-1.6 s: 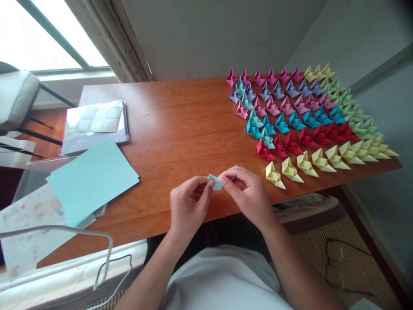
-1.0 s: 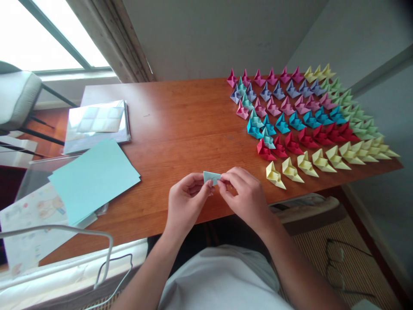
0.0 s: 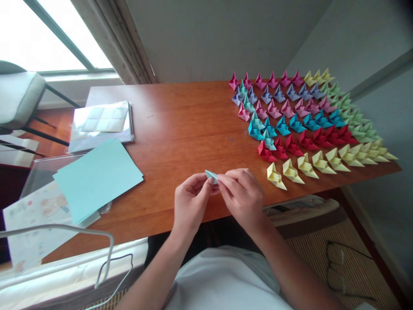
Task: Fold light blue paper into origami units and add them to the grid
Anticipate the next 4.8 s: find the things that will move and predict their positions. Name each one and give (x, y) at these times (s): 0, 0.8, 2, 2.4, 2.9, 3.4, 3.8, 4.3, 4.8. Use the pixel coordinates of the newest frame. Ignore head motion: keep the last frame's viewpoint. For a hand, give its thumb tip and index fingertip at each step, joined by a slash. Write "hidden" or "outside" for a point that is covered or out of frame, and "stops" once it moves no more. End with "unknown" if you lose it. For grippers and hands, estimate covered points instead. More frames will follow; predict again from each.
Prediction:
light blue origami paper boat: (212, 177) (215, 178) (221, 184) (222, 188) (222, 190) (214, 181) (214, 181) (214, 181) (221, 183)
left hand: (218, 179)/(218, 180) (220, 184)/(220, 179) (224, 189)/(223, 193) (225, 190)/(223, 194) (226, 192)/(224, 197) (223, 188)/(218, 191) (220, 186)/(216, 189) (220, 187)/(217, 190) (230, 192)/(224, 190)
right hand: (222, 182)/(214, 179) (230, 183)/(220, 181) (221, 182)/(220, 185) (221, 182)/(221, 186) (220, 183)/(222, 187) (219, 184)/(219, 187) (218, 185)/(219, 188) (217, 189)/(219, 197) (225, 182)/(226, 182)

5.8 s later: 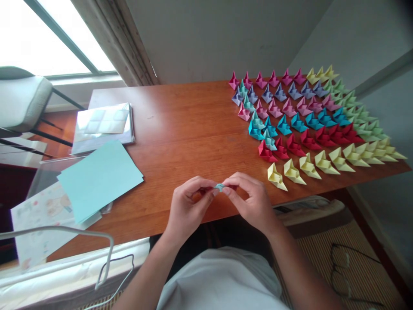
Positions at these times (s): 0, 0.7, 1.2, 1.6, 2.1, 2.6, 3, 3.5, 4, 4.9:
left hand: (219, 192)/(218, 192) (214, 190)/(213, 187) (212, 192)/(217, 189) (213, 191)/(218, 190) (210, 189)/(215, 191) (210, 191)/(216, 193) (204, 190)/(209, 192) (192, 190)/(194, 192) (201, 188)/(205, 188) (193, 188)/(200, 184)
right hand: (223, 189)/(221, 191) (227, 186)/(223, 185) (225, 188)/(220, 189) (223, 189)/(218, 190) (227, 188)/(221, 189) (226, 190)/(221, 192) (230, 190)/(225, 192) (238, 188)/(236, 191) (234, 189)/(230, 189) (228, 184)/(227, 193)

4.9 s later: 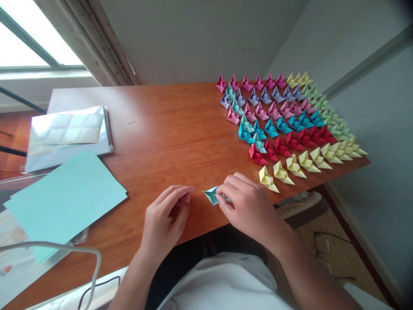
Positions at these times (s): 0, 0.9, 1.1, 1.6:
light blue origami paper boat: (214, 195) (275, 164) stops
right hand: (224, 192)/(223, 202) (286, 168)/(282, 170) (284, 168)/(281, 170) (281, 168)/(278, 171)

